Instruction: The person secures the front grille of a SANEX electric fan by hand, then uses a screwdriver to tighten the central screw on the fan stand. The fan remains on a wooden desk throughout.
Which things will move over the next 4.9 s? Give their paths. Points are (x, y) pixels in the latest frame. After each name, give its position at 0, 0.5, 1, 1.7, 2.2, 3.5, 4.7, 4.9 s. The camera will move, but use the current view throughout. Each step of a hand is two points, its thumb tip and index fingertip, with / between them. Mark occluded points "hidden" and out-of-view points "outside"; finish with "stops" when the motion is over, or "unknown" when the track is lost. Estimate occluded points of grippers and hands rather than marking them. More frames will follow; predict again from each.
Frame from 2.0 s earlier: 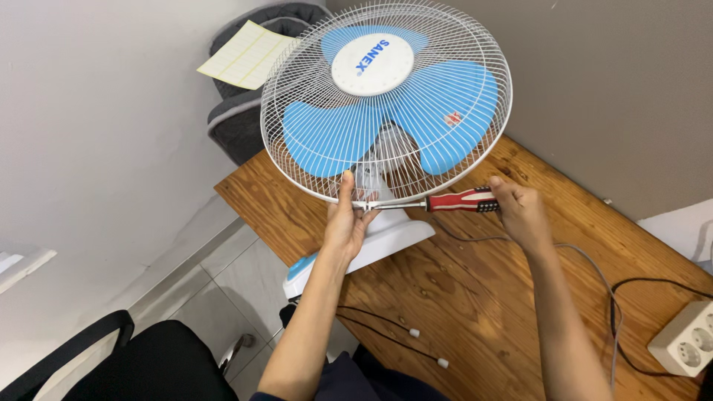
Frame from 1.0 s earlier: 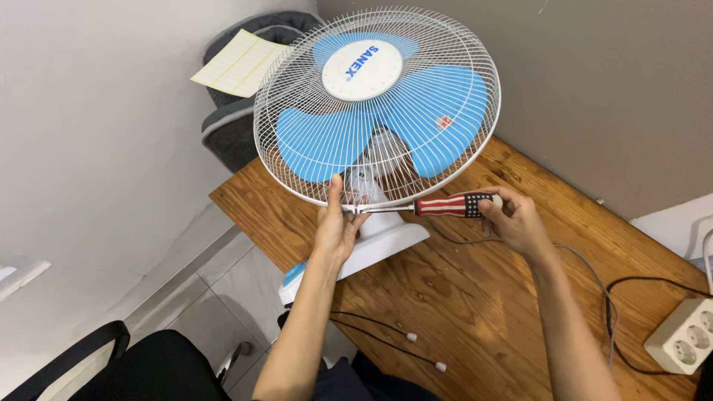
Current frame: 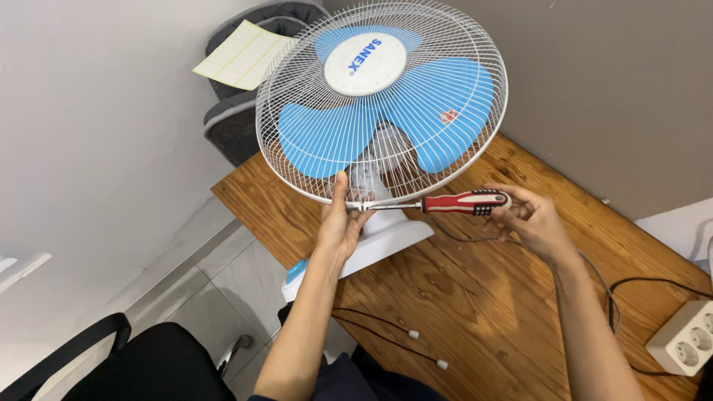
left hand: (339, 175)/(353, 179) (348, 178)/(363, 179) (356, 180)/(369, 183) (341, 176)/(358, 179) (339, 175)/(355, 182) (334, 176)/(353, 180) stops
right hand: (490, 209)/(485, 187) (497, 173)/(487, 196) (501, 193)/(497, 175) (514, 197)/(509, 184) (513, 199)/(508, 183) (488, 210)/(484, 182) (485, 198)/(476, 184) (486, 180)/(484, 209)

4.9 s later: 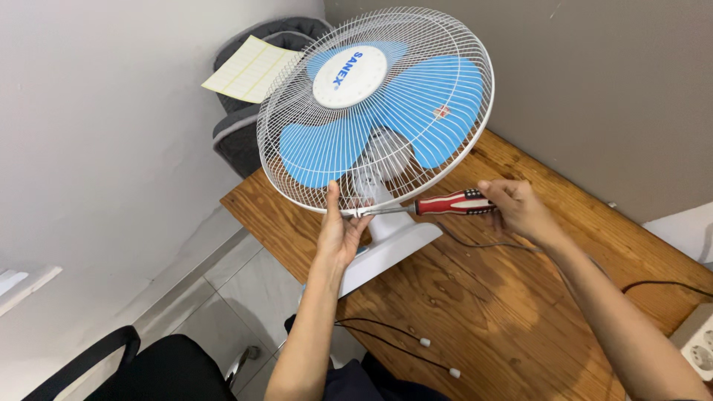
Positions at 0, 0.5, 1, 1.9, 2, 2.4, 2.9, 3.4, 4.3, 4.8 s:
right hand: (483, 183)/(483, 212) (478, 197)/(473, 188) (472, 217)/(474, 191) (468, 186)/(465, 210) (473, 188)/(469, 200) (482, 218)/(483, 192) (477, 201)/(480, 177) (479, 211)/(489, 189) (477, 190)/(484, 187) (484, 200)/(482, 178)

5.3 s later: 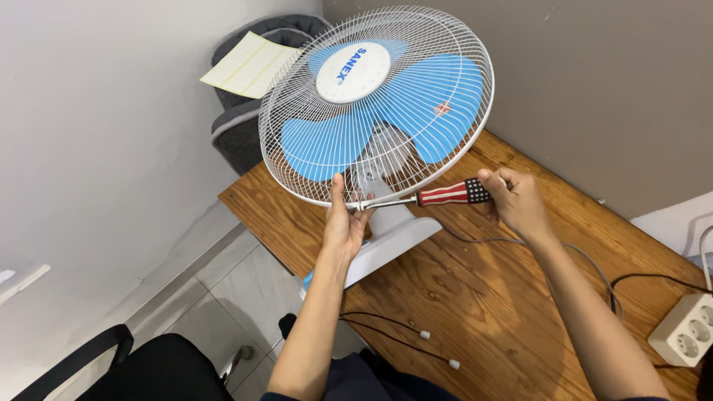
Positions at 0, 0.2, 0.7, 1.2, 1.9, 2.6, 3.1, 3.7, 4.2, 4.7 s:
screwdriver with stars-and-stripes handle: (437, 196) (435, 193) (438, 193) (434, 199) (433, 200) (432, 196) (433, 199) (459, 207) (502, 252) (543, 341)
left hand: (335, 179)/(353, 183) (333, 178)/(353, 183) (334, 177)/(353, 180) (333, 180)/(353, 184) (333, 179)/(354, 184) (332, 179)/(352, 183) (332, 179)/(351, 181) (335, 181)/(348, 185) (458, 258)/(441, 235) (509, 340)/(501, 320)
right hand: (482, 170)/(482, 194) (488, 161)/(481, 186) (485, 192)/(476, 169) (468, 193)/(462, 181) (474, 187)/(468, 185) (480, 176)/(473, 183) (479, 172)/(478, 204) (518, 213)/(501, 210) (512, 294)/(519, 284) (525, 358)/(539, 353)

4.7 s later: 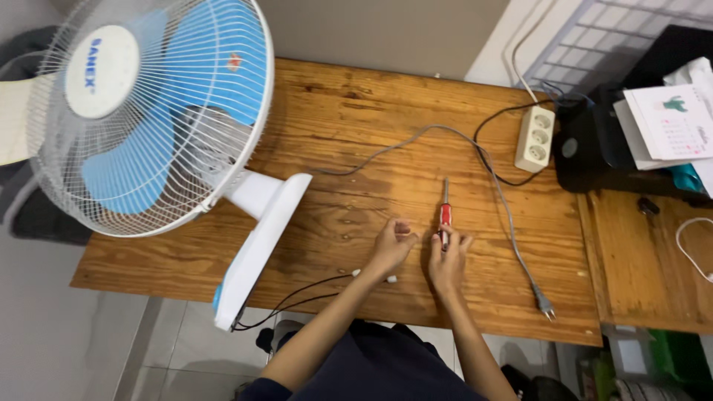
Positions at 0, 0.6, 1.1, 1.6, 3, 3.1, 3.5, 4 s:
white and blue SANEX fan: (176, 125) (176, 125) (174, 116) (205, 114) (220, 120) (219, 120) (212, 117) (194, 126)
screwdriver with stars-and-stripes handle: (446, 215) (439, 216) (441, 234) stops
left hand: (419, 232)/(408, 220) (392, 213)/(386, 200) (104, 160)/(98, 151) (78, 171)/(56, 184) (116, 199)/(149, 205) (121, 200)/(150, 208) (132, 191)/(121, 190) (131, 187)/(130, 150)
right hand: (436, 237)/(444, 226) (409, 229)/(430, 215) (237, 166)/(273, 139) (190, 176)/(257, 155) (198, 157)/(241, 132) (191, 155)/(237, 127) (177, 153)/(233, 130) (215, 198)/(254, 181)

